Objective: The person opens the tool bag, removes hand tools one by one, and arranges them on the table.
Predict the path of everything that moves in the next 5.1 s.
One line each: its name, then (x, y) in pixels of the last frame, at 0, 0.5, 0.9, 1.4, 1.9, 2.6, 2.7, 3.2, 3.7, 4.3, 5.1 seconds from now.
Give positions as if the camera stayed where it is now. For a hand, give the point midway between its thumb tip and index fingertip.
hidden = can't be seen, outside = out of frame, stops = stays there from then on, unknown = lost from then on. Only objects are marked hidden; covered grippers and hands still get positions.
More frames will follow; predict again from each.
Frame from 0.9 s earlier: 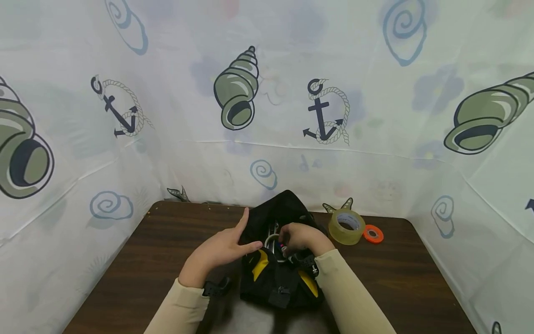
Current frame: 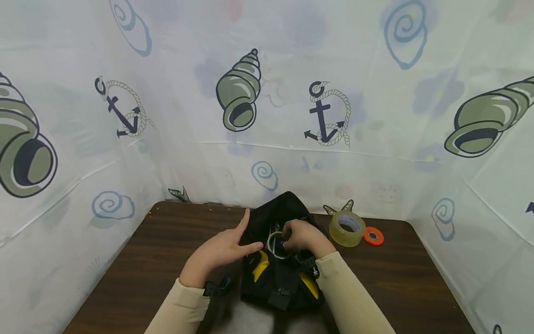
glue stick with blue cap: (283, 242) (279, 235) (282, 226) (299, 215) (329, 209) (393, 208) (397, 211) (403, 229) (394, 242) (385, 240) (386, 239)
right hand: (276, 243) (274, 237) (278, 227) (294, 213) (327, 208) (390, 208) (394, 212) (397, 230) (389, 243) (381, 240) (378, 221)

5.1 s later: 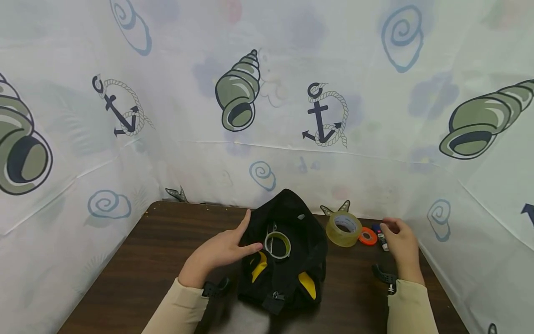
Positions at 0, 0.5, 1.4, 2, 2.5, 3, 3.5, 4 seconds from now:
white tape roll with yellow core: (278, 245) (278, 245) (278, 245) (278, 245) (278, 245) (275, 242) (275, 241) (277, 232)
right hand: (374, 221) (355, 211) (294, 227) (265, 219) (261, 236) (265, 242) (266, 242) (269, 232)

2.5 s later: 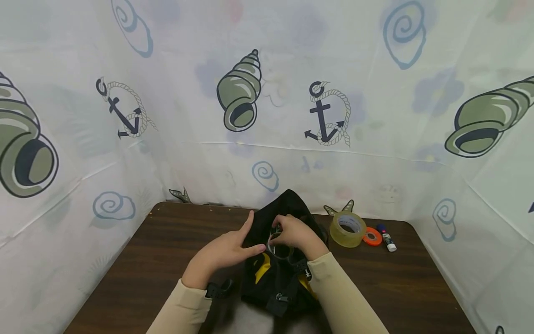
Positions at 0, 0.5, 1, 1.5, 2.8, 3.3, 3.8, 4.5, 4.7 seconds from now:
white tape roll with yellow core: (280, 246) (278, 241) (279, 240) (281, 231) (329, 216) (351, 225) (367, 247) (361, 257) (359, 258)
right hand: (265, 236) (268, 242) (270, 242) (272, 231) (324, 216) (345, 226) (360, 247) (355, 256) (354, 259)

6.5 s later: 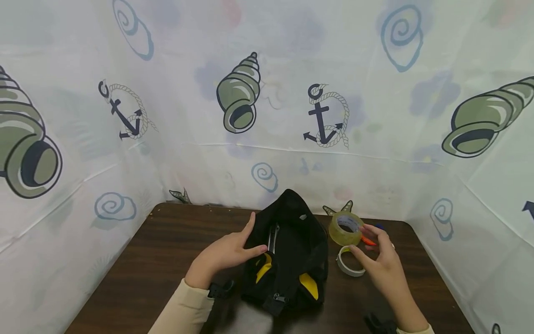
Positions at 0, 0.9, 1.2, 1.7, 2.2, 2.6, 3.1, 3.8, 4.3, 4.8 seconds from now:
white and black utility knife: (273, 238) (273, 238) (273, 238) (273, 238) (273, 238) (272, 238) (272, 240) (274, 240) (277, 237) (282, 229)
right hand: (348, 235) (317, 215) (294, 215) (271, 218) (268, 228) (271, 231) (272, 233) (273, 244) (273, 238) (279, 233)

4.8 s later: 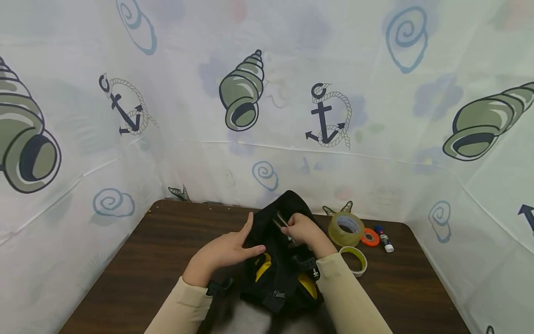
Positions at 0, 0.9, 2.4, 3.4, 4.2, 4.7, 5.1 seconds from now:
white and black utility knife: (285, 227) (301, 219) (365, 248) (377, 273) (374, 273) (374, 267) (374, 267)
right hand: (280, 231) (295, 223) (355, 247) (367, 270) (366, 269) (351, 244) (293, 222)

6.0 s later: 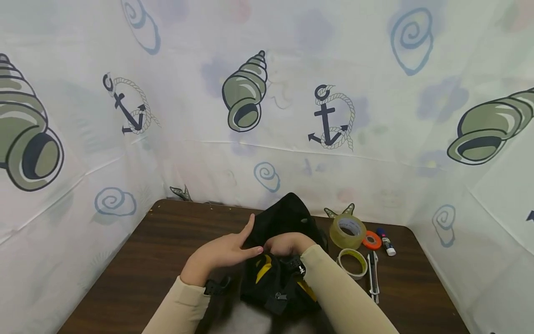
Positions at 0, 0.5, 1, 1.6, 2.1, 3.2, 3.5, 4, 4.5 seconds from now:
light green scissors: hidden hidden hidden (280, 248) (281, 248) (296, 224) (310, 225) (346, 252) (392, 263)
right hand: (258, 260) (258, 260) (268, 255) (277, 241) (277, 242) (289, 220) (301, 222) (338, 246) (381, 257)

